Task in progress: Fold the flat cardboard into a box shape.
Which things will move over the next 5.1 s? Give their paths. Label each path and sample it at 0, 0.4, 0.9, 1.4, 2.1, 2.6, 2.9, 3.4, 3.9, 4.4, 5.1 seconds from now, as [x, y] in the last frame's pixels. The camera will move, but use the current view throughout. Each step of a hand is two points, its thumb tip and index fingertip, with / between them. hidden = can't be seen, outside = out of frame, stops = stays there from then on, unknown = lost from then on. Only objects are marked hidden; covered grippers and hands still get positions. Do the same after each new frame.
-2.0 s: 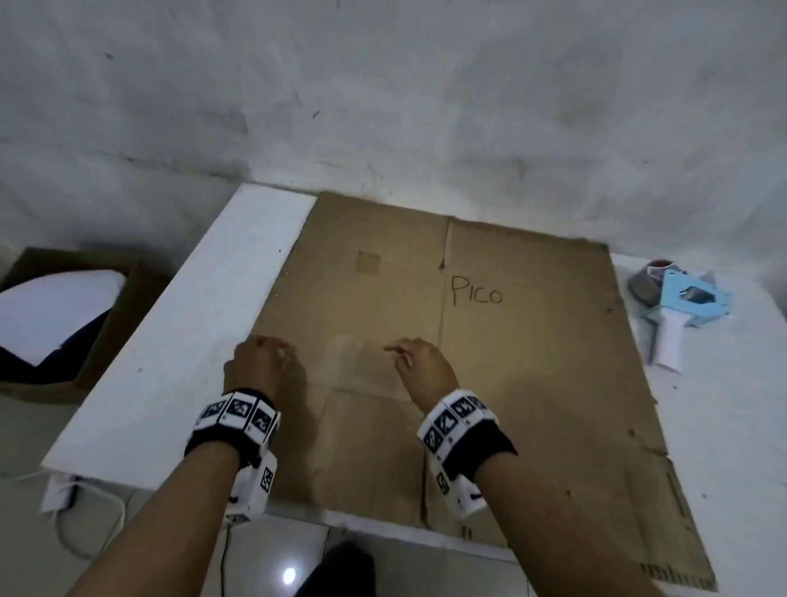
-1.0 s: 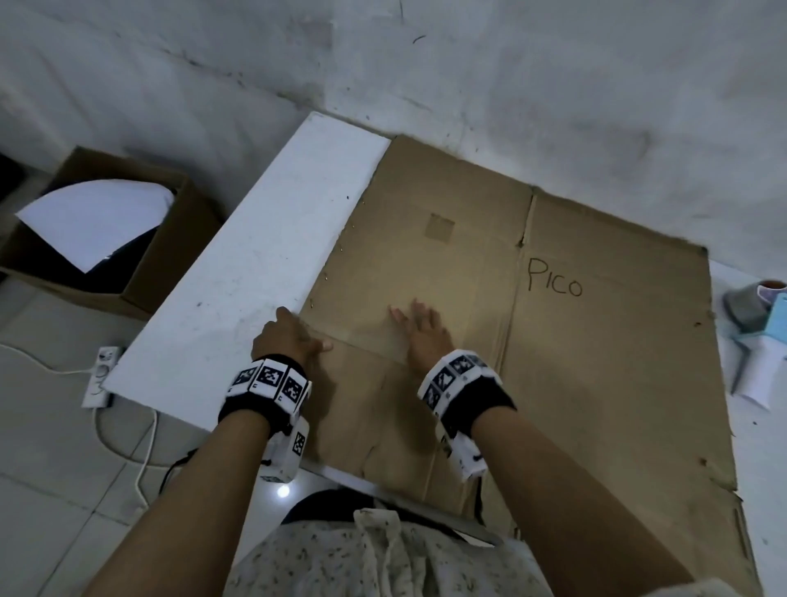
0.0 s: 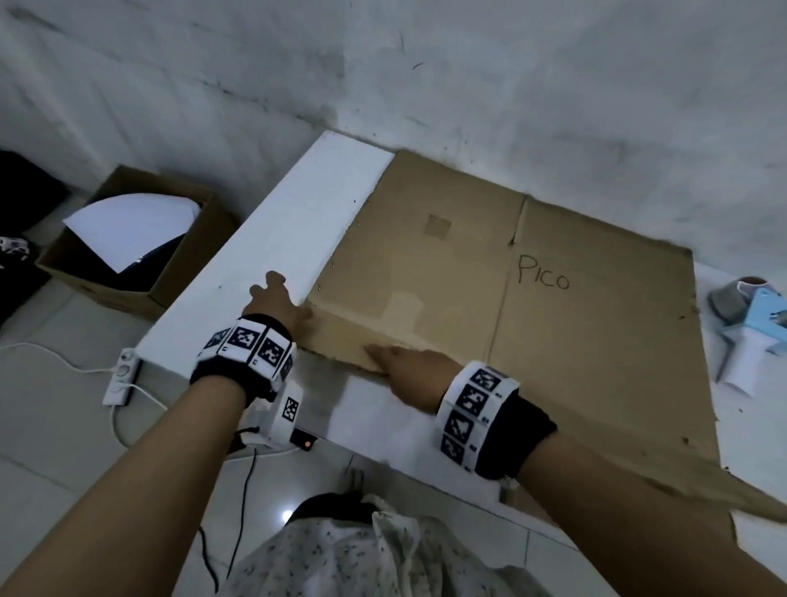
brown cardboard box: [504, 314] [520, 323] [518, 311] [509, 310] [510, 293] [595, 217] [690, 118] [596, 209] [585, 196] [570, 183] [552, 188]
left hand: [310, 308]/[280, 280] [398, 318]/[390, 307] [504, 344]/[509, 323] [550, 349]/[547, 339] [539, 363]/[539, 336] [680, 201]/[682, 173] outside [749, 96]/[763, 40] [743, 67]/[747, 26] [741, 31]/outside [658, 44]/outside
right hand: [389, 376]/[364, 342] [456, 338]/[452, 335] [536, 355]/[544, 324] [551, 490]/[550, 452] [624, 404]/[643, 363] outside outside outside [718, 360]/[700, 317] [655, 279]/[722, 164] [655, 150]/[702, 90]

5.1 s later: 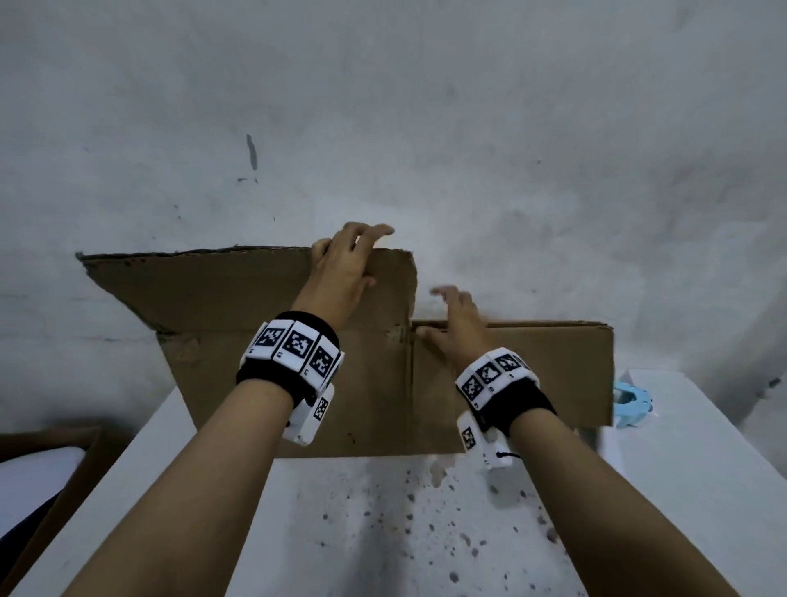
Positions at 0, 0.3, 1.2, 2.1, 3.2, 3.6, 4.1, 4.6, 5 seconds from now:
brown cardboard box: [381, 354] [376, 352] [280, 342] [291, 347] [343, 370] [342, 380] [318, 400] [291, 427] [283, 436]
left hand: [361, 279]/[382, 234] [332, 270]/[323, 232] [172, 220]/[185, 235] [174, 216]/[195, 208] [228, 312]/[232, 322] [198, 300]/[204, 305] [307, 401]/[292, 400] [312, 428]/[313, 418] [136, 392]/[141, 388]
right hand: [409, 327]/[421, 284] [397, 266]/[400, 244] [297, 269]/[277, 233] [259, 368]/[267, 305] [365, 346]/[386, 331] [355, 365]/[370, 359] [361, 419]/[379, 386] [354, 448]/[367, 439] [351, 449]/[378, 445]

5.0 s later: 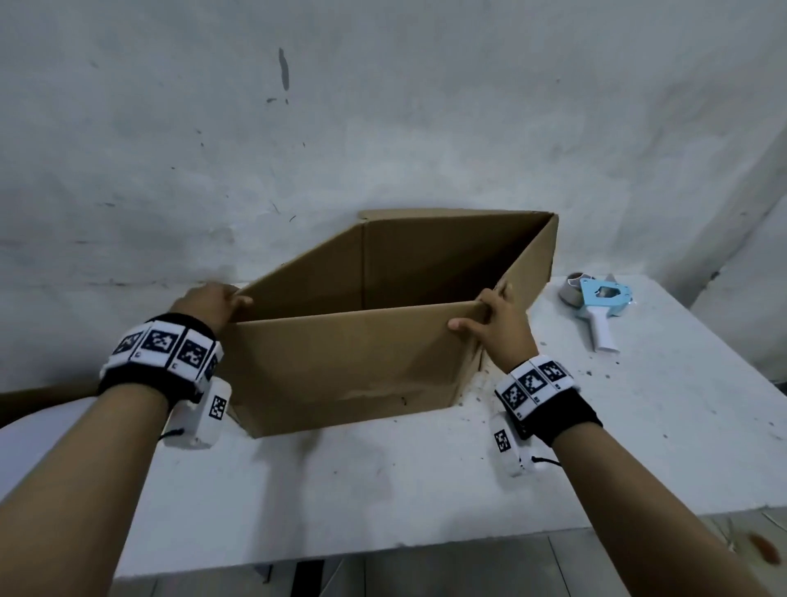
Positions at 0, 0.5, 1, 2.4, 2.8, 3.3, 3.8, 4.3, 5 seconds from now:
brown cardboard box: [387, 320] [381, 336] [388, 354] [404, 335] [403, 330] [421, 333] [425, 339] [417, 332] [431, 333]
left hand: [249, 295]/[243, 296] [262, 302]/[257, 288] [240, 322]/[250, 298] [433, 369]/[421, 328] [441, 370]/[419, 316] [294, 320]/[239, 320] [342, 338]/[319, 304] [381, 315]/[382, 284] [445, 272]/[424, 277]
right hand: [448, 322]/[469, 317] [502, 347]/[525, 344] [504, 354]/[522, 340] [557, 279]/[582, 237] [515, 323]/[504, 291] [513, 332]/[501, 296] [504, 334]/[494, 317] [468, 302]/[448, 271] [495, 305]/[470, 293]

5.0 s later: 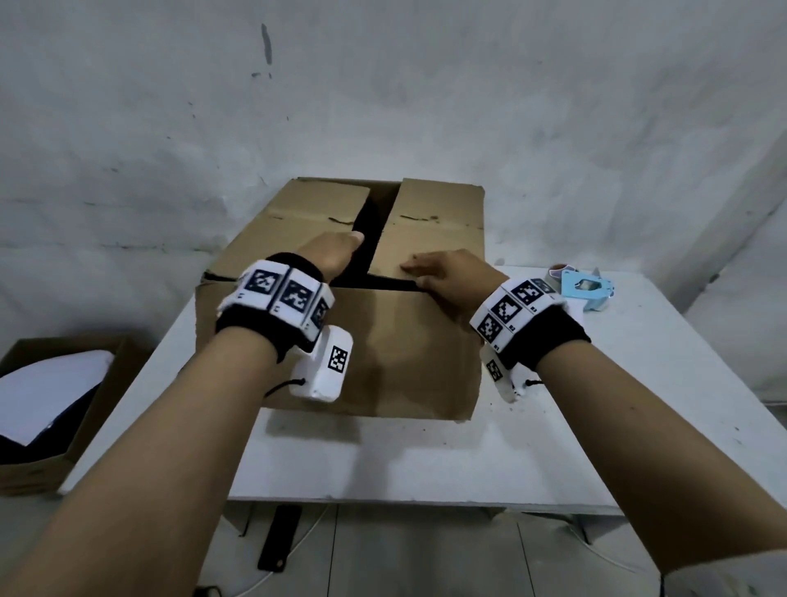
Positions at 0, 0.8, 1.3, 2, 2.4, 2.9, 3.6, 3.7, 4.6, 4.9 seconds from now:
brown cardboard box: [357, 295] [308, 309] [301, 310] [305, 310] [298, 328] [302, 319] [312, 313] [313, 315] [326, 304] [319, 310]
left hand: [364, 236]/[356, 243] [470, 290]/[467, 249] [482, 284]/[447, 256] [488, 234]/[463, 213] [480, 251]/[459, 232] [487, 241]/[453, 219] [417, 395]/[390, 368] [413, 385]/[351, 406] [465, 271]/[443, 262] [471, 263]/[440, 248]
right hand: [422, 274]/[403, 263] [480, 235]/[459, 225] [467, 216]/[456, 203] [487, 180]/[483, 179] [486, 211]/[466, 203] [470, 221]/[447, 214] [458, 237]/[438, 221] [458, 236]/[438, 221] [460, 248]/[434, 235] [449, 247]/[424, 235]

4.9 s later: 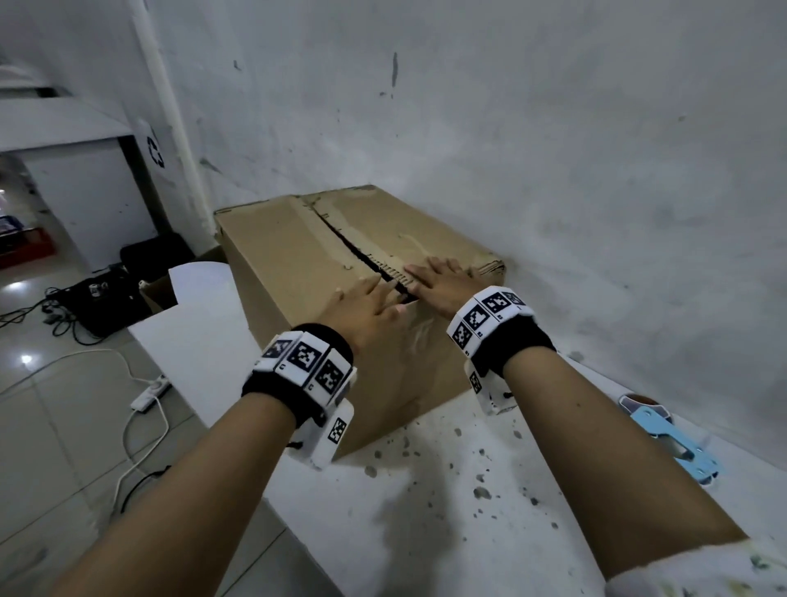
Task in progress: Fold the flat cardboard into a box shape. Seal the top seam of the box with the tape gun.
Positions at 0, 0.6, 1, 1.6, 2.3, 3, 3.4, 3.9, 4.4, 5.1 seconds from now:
brown cardboard box: [357, 308] [374, 313] [387, 326] [386, 315] [396, 322] stops
blue and white tape gun: [670, 439] [670, 439] [670, 439] [670, 439] [670, 439] [655, 448] [670, 464] [615, 434] [375, 181] [310, 148]
left hand: [399, 304]/[393, 279] [267, 241]/[259, 223] [280, 236]/[268, 216] [380, 304]/[399, 280] [533, 498]/[541, 473] [534, 516]/[527, 476] [552, 474]/[558, 459] [477, 308]/[506, 312] [300, 193]/[290, 196] [272, 160]/[266, 158]
right hand: [411, 285]/[407, 265] [333, 300]/[375, 262] [363, 291]/[413, 262] [468, 295]/[470, 286] [588, 481]/[610, 472] [622, 478]/[670, 493] [606, 501]/[607, 496] [491, 468]/[482, 451] [297, 254]/[305, 262] [293, 190]/[280, 172]

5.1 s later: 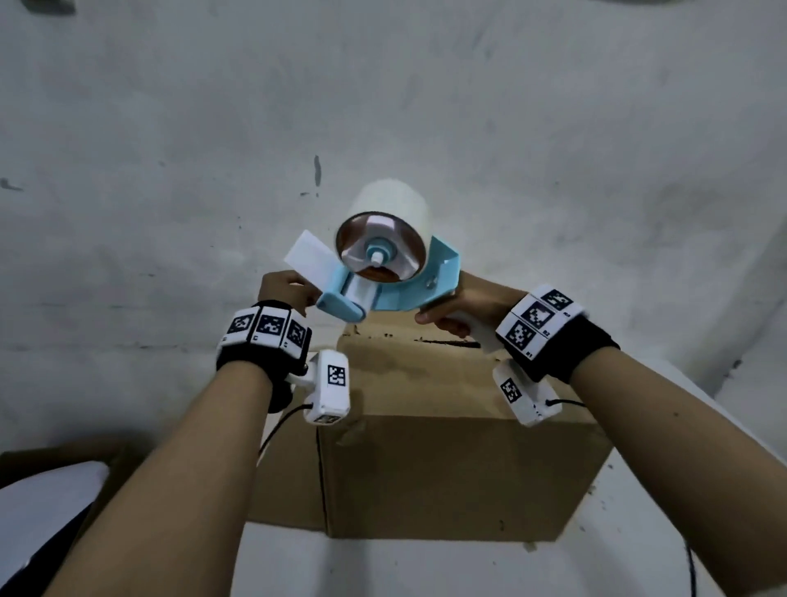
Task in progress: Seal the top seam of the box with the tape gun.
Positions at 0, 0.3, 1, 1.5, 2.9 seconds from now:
brown cardboard box: [437, 425] [437, 425] [437, 425] [437, 425] [459, 415]
blue and white tape gun: [384, 271] [410, 284] [393, 307] [395, 304] [404, 296]
left hand: [311, 296]/[316, 297] [338, 312]/[334, 318] [329, 336]/[326, 340] [339, 332]/[342, 338] [358, 327]/[362, 344]
right hand: [424, 319]/[423, 307] [452, 327]/[451, 320] [437, 330]/[436, 329] [435, 330]/[437, 330] [446, 326]/[452, 326]

